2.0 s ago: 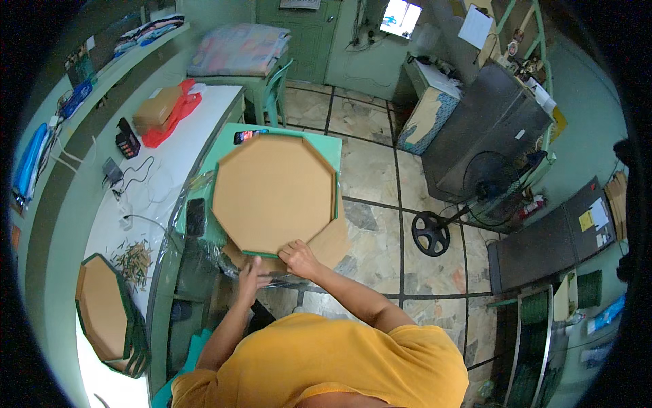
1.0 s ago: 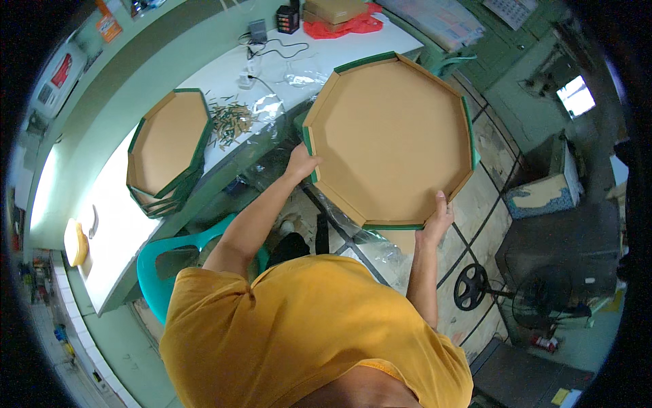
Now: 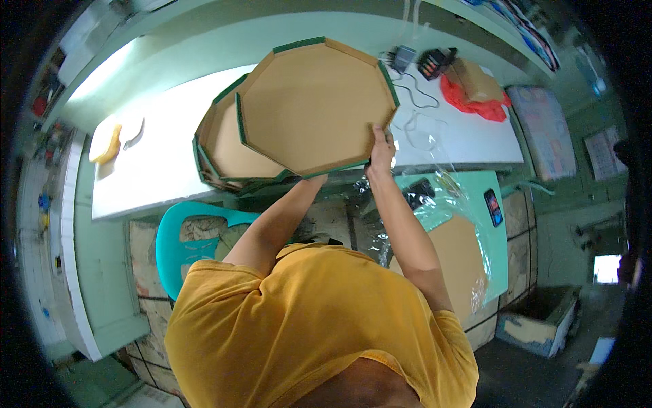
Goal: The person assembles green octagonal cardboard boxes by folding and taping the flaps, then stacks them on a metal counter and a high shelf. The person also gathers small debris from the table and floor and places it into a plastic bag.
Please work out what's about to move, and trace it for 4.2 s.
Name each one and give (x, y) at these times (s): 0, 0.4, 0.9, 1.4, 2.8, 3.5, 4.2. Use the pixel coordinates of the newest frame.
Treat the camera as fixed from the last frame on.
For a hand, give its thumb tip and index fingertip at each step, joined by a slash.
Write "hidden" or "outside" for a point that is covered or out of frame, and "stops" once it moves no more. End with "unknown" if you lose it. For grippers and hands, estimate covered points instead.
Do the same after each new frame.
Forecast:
green octagonal cardboard box: (317, 106) (268, 112) stops
green octagonal cardboard box: (450, 265) (450, 265) (458, 278) (463, 289) (523, 329) (493, 329) (457, 295)
left hand: (330, 144)/(335, 143) (317, 148)/(322, 150) (423, 232)/(423, 234) (426, 216)/(420, 219) (502, 258)/(502, 234) (473, 267)/(474, 266) (428, 252)/(416, 236)
right hand: (377, 124)/(376, 123) (353, 134)/(363, 131) (444, 315)/(444, 319) (456, 320)/(452, 320) (507, 342)/(524, 357) (493, 355)/(496, 351) (416, 327)/(423, 314)

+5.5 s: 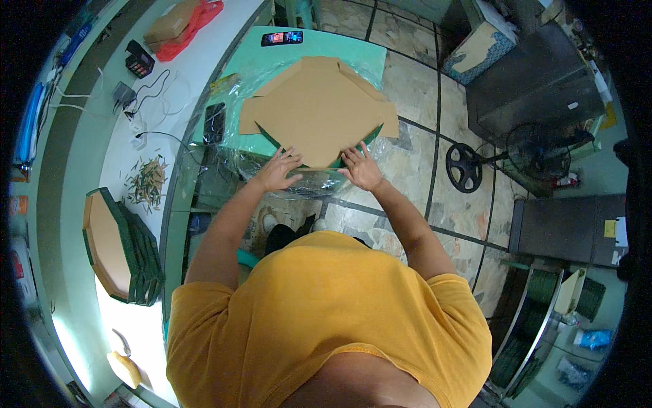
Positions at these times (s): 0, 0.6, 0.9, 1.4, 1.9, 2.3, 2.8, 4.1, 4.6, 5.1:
green octagonal cardboard box: (319, 114) (317, 113) (317, 113) (311, 115) (282, 67) (318, 87) (315, 121) (411, 196) (414, 208) (396, 153)
small yellow tool: (224, 84) (224, 84) (224, 84) (224, 84) (224, 84) (224, 84) (224, 84) (231, 86) (228, 57) (304, 100)
left hand: (300, 173)/(300, 162) (308, 169)/(308, 157) (309, 173)/(307, 166) (302, 173)/(298, 165) (273, 141)/(270, 139) (255, 146)/(253, 142) (232, 142)/(239, 147) (219, 73)/(221, 72) (220, 58)/(218, 56) (295, 90)/(295, 87)
right hand: (340, 173)/(345, 155) (336, 167)/(335, 159) (331, 174)/(332, 162) (332, 178)/(323, 164) (291, 167)/(284, 149) (386, 123)/(385, 113) (375, 150)/(373, 142) (410, 249)/(405, 244) (406, 263)/(404, 258) (403, 214)/(406, 210)

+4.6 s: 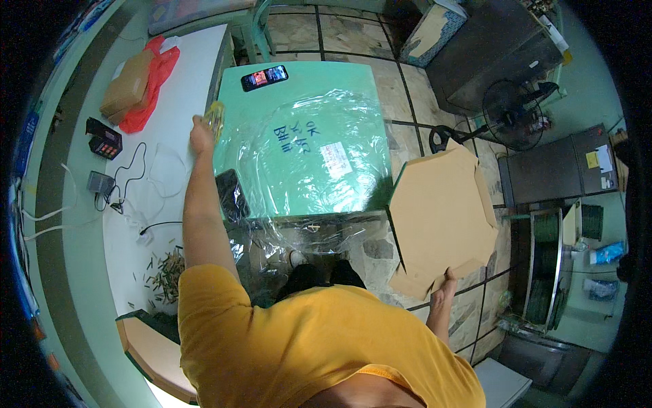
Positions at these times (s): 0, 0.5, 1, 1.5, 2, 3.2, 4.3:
green octagonal cardboard box: (442, 219) (418, 178) (330, 166) (340, 164) (341, 160) (337, 146) (340, 137)
small yellow tool: (214, 118) (314, 147) hidden hidden hidden hidden hidden
left hand: (205, 122)/(201, 120) (303, 140)/(300, 135) (278, 207)/(258, 199) (320, 226)/(324, 219) (333, 219)/(331, 213) (340, 212)/(336, 204) (296, 220)/(284, 211)
right hand: (450, 268)/(446, 263) (440, 231)/(438, 225) (375, 181)/(369, 179) (387, 196)/(380, 191) (370, 198)/(367, 192) (362, 205)/(359, 195) (430, 150)/(421, 140)

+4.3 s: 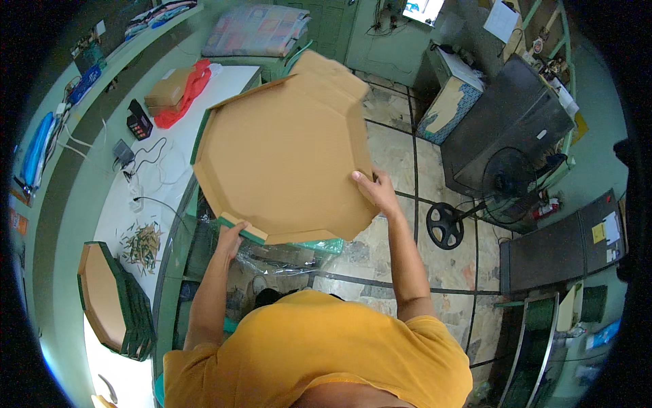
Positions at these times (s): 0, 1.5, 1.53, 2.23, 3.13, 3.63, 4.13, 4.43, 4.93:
green octagonal cardboard box: (285, 158) (309, 208) (308, 207) (301, 201) (299, 196) (301, 193) (298, 192) (281, 151) (293, 175)
left hand: (243, 223)/(239, 216) (210, 213)/(208, 210) (227, 221)/(225, 217) (280, 249)/(279, 244) (281, 250)/(281, 244) (290, 248)/(288, 237) (286, 247)/(280, 241) (266, 221)/(266, 224) (236, 216)/(236, 212)
right hand: (355, 175)/(355, 170) (339, 236)/(338, 240) (340, 238)/(340, 242) (331, 229)/(328, 227) (320, 242)/(326, 230) (316, 243)/(315, 233) (317, 244)/(313, 237) (293, 231)/(288, 222) (363, 182)/(365, 170)

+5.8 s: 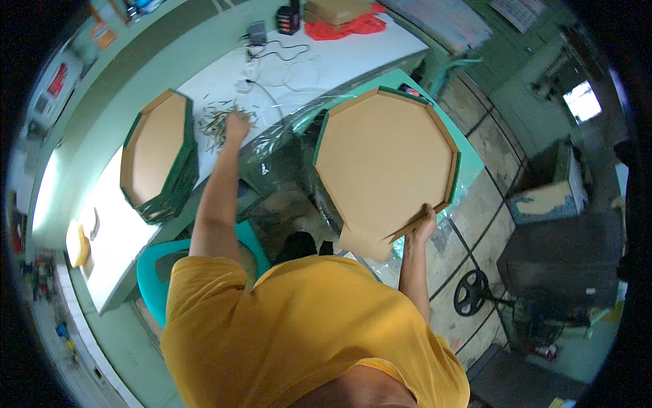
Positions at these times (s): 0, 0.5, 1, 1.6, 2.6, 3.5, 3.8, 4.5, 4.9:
green octagonal cardboard box: (385, 166) (404, 195) (402, 187) (404, 187) (406, 185) (417, 133) (418, 153) (464, 166) (394, 200)
left hand: (251, 116)/(251, 114) (365, 217)/(369, 212) (365, 218)/(365, 215) (365, 220)/(367, 216) (367, 225)/(372, 216) (351, 166)/(349, 159) (350, 169)/(347, 162) (273, 98)/(247, 89) (355, 174)/(351, 173)
right hand: (426, 208)/(424, 205) (415, 247)/(425, 235) (406, 236)/(408, 231) (394, 251)/(408, 226) (388, 238)/(393, 232) (449, 217)/(483, 213) (463, 223)/(464, 212) (472, 234)/(479, 229) (384, 256)/(396, 235)

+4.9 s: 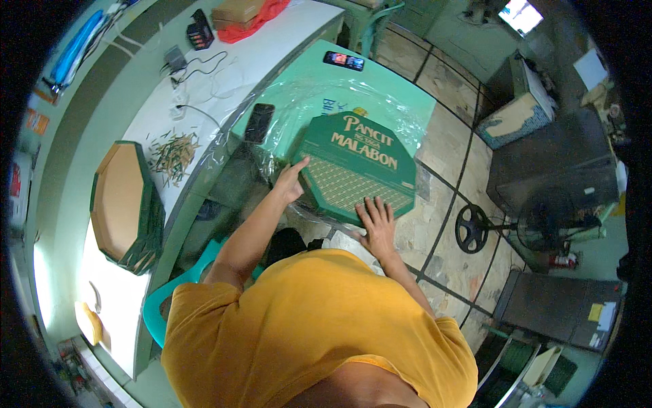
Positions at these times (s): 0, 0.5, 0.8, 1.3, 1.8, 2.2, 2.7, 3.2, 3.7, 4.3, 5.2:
green octagonal cardboard box: (116, 202) (116, 202) (116, 202) (110, 204) (207, 59) (368, 53) (359, 125) (354, 147) (353, 148) stops
green octagonal cardboard box: (354, 168) (350, 147) (351, 151) (353, 153) (331, 204) (331, 204) (331, 204) (331, 204) (331, 204) (331, 204) hidden
green octagonal cardboard box: hidden hidden hidden hidden (120, 217) (120, 217) (120, 217) (120, 217) (120, 217) (120, 217) (228, 48)
left hand: (305, 157)/(303, 157) (305, 149)/(292, 143) (223, 160)/(214, 149) (132, 212)/(126, 210) (138, 148)/(148, 125) (289, 112)/(312, 94) (293, 130)/(293, 131) (301, 150)/(293, 145) (300, 149)/(293, 148) (186, 181)/(183, 183) (154, 132)/(165, 111)
right hand: (360, 228)/(364, 202) (393, 185)/(400, 182) (397, 188)/(411, 183) (399, 165)/(404, 155) (382, 147)/(383, 132) (367, 135)/(351, 124) (418, 141)/(411, 136) (409, 161)/(408, 156) (406, 161)/(405, 156) (459, 198)/(455, 194) (389, 125)/(390, 113)

